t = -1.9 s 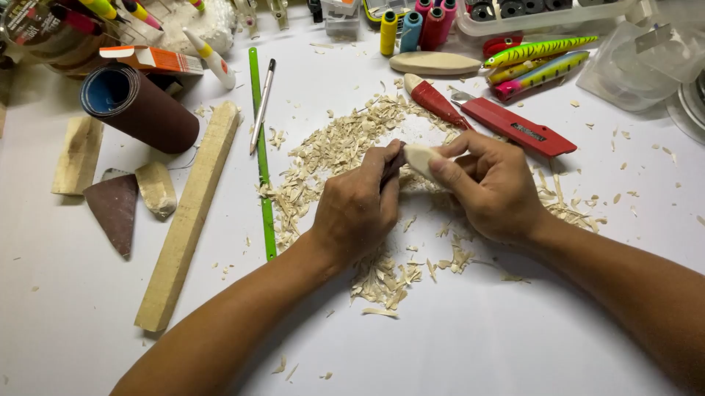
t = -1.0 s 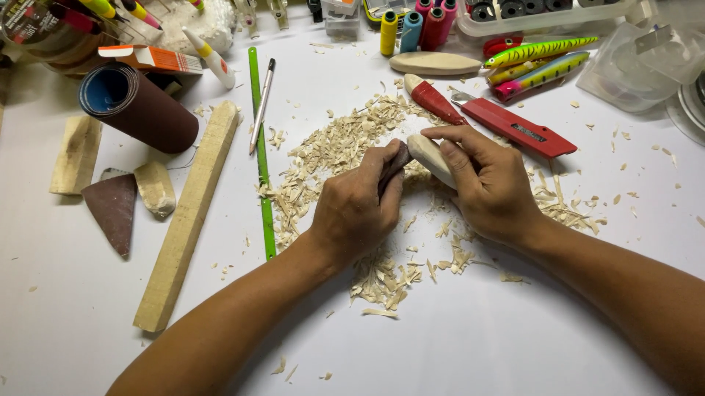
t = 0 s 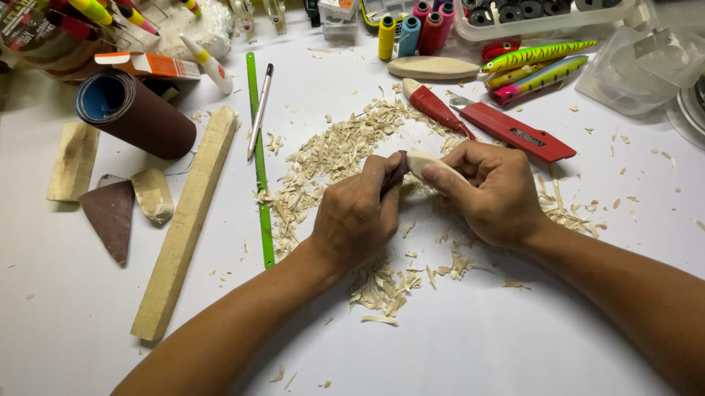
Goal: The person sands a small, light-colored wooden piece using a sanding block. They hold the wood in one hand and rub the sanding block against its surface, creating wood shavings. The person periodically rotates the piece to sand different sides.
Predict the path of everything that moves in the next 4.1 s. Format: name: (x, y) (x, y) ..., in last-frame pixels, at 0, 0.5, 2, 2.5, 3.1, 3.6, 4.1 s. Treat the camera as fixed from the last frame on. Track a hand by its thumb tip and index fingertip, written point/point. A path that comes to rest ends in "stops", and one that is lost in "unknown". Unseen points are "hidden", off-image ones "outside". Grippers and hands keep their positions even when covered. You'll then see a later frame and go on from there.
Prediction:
small carved wooden lure body: (435, 169) (430, 173) (424, 190) (434, 180) (429, 185) (439, 172) (436, 172)
right hand: (430, 169)/(435, 178) (430, 172)/(440, 170) (425, 183)/(435, 186) (434, 169)/(447, 174) (430, 176)/(443, 181) (445, 153)/(454, 159) (438, 160)/(448, 167)

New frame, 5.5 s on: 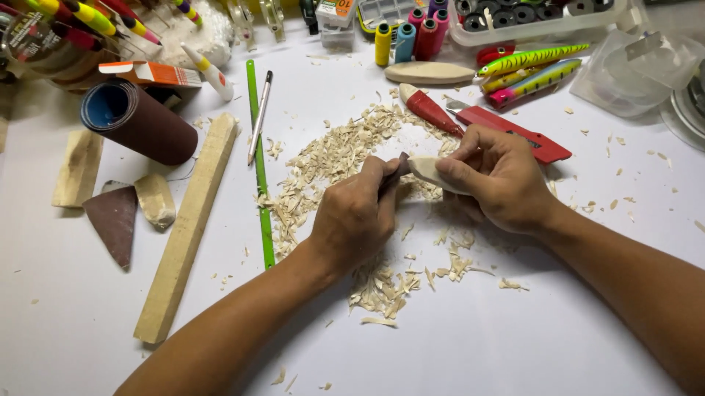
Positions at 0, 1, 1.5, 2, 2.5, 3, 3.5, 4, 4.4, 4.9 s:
small carved wooden lure body: (436, 173) (439, 191) (426, 177) (423, 173) (429, 174) (436, 171) (418, 172) (424, 171) (434, 156) (420, 159)
small rolled brown sandpaper block: (397, 173) (398, 196) (383, 192) (380, 193) (386, 187) (385, 174) stops
left hand: (397, 178)/(395, 176) (426, 204)/(430, 170) (417, 184)/(402, 173) (412, 181)/(391, 178) (423, 186)/(413, 163) (398, 178)/(393, 137) (392, 178)/(391, 156) (390, 182)/(394, 161) (395, 183)/(391, 162) (397, 181)/(397, 153)
right hand: (439, 166)/(450, 169) (444, 144)/(437, 186) (454, 144)/(426, 157) (427, 194)/(418, 170) (430, 188)/(424, 162) (449, 168)/(435, 149) (418, 185)/(408, 158) (412, 191)/(402, 162) (421, 171)/(412, 145) (427, 167)/(415, 140)

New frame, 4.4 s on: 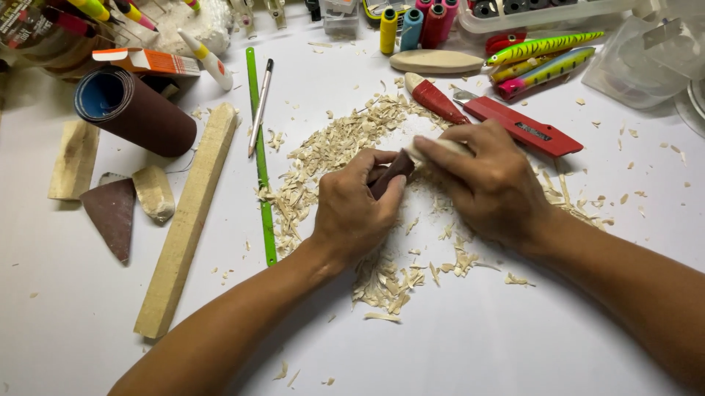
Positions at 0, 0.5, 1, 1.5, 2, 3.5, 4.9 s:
small carved wooden lure body: (441, 150) (426, 153) (434, 150) (433, 164) (442, 175) (444, 173) (447, 159)
left hand: (400, 177)/(396, 156) (401, 176)/(402, 146) (408, 178)/(398, 153) (398, 179)/(399, 161) (405, 175)/(404, 182) stops
right hand: (427, 165)/(418, 139) (433, 161)/(422, 134) (438, 155)/(430, 129) (425, 175)/(427, 147) (435, 182)/(439, 166) (427, 176)/(437, 161) (432, 156)/(442, 144)

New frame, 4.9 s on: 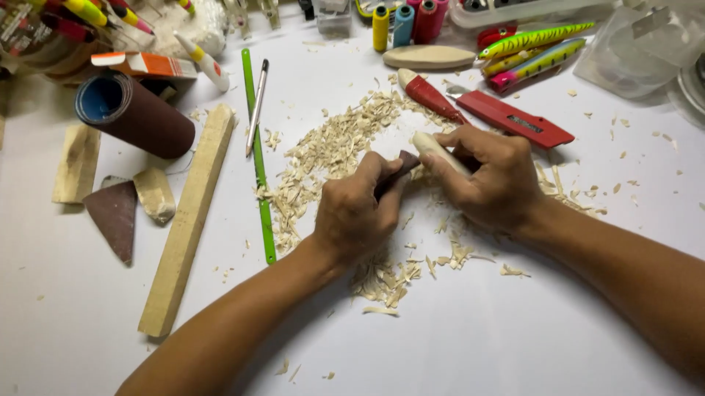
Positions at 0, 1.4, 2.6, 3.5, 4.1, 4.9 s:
small carved wooden lure body: (439, 155) (397, 129) (393, 128) (383, 162) (425, 154) (425, 154)
small rolled brown sandpaper block: (398, 172) (391, 186) (426, 143) (454, 105) (567, 36) outside
left hand: (406, 173)/(395, 176) (386, 144)/(377, 126) (348, 131)/(370, 116) (358, 145)/(376, 142) outside/(507, 340) (689, 313)/(702, 295)
right hand: (424, 152)/(434, 140) (412, 182)/(416, 177) (458, 144)/(446, 126) (492, 117)/(488, 111) (624, 55)/(627, 35) outside

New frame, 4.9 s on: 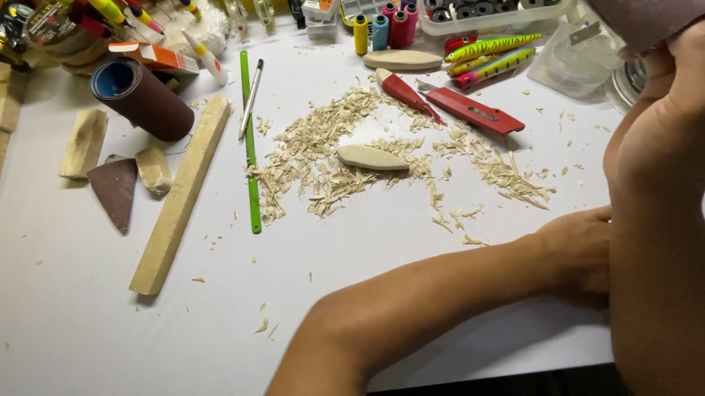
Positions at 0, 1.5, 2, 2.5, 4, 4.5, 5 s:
small carved wooden lure body: (372, 158) (365, 150) (348, 139) (377, 165) (377, 185) (380, 188) (402, 141)
small rolled brown sandpaper block: (644, 18) (428, 120) (420, 120) (403, 115) stops
left hand: (633, 286)/(645, 272) (366, 162)/(367, 129) (355, 148)/(343, 117) (360, 147)/(372, 133) (394, 195)/(385, 153) (400, 198)/(384, 146) (412, 191)/(388, 118)
right hand: (675, 24)/(659, 37) (467, 121)/(456, 111) (465, 119)/(444, 104) (392, 168)/(388, 148) (399, 176)/(418, 194) (403, 172)/(411, 181) (416, 133)/(424, 154)

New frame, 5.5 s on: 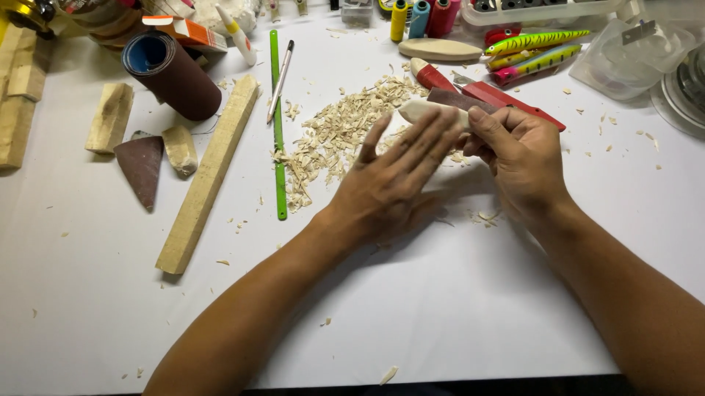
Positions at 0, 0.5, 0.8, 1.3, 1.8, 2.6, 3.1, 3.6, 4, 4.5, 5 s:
small carved wooden lure body: (434, 114) (434, 127) (441, 140) (435, 140) (427, 127) (408, 135) (418, 123) (413, 121) (409, 142) (400, 145) (409, 138)
small rolled brown sandpaper block: (460, 102) (460, 102) (460, 102) (460, 102) (460, 102) (459, 111) (480, 101) (474, 103) (444, 124) (421, 137) (422, 127)
left hand: (443, 184)/(459, 131) (425, 154)/(403, 102) (426, 161)/(416, 128) (425, 156)/(413, 127) (420, 148)/(401, 125) (377, 121)/(372, 169) (391, 130)/(393, 120) (399, 140)/(386, 126) (407, 159)/(414, 132) (410, 158)/(415, 135) (408, 151)/(418, 131)
right hand: (474, 112)/(479, 135) (469, 115)/(471, 141) (421, 153)/(450, 125) (459, 130)/(451, 109) (487, 113)/(476, 91) (464, 126)/(463, 103) (505, 102)/(517, 63) (492, 114)/(517, 72) (463, 131)/(473, 87) (439, 139)/(439, 104) (445, 128)/(454, 87)

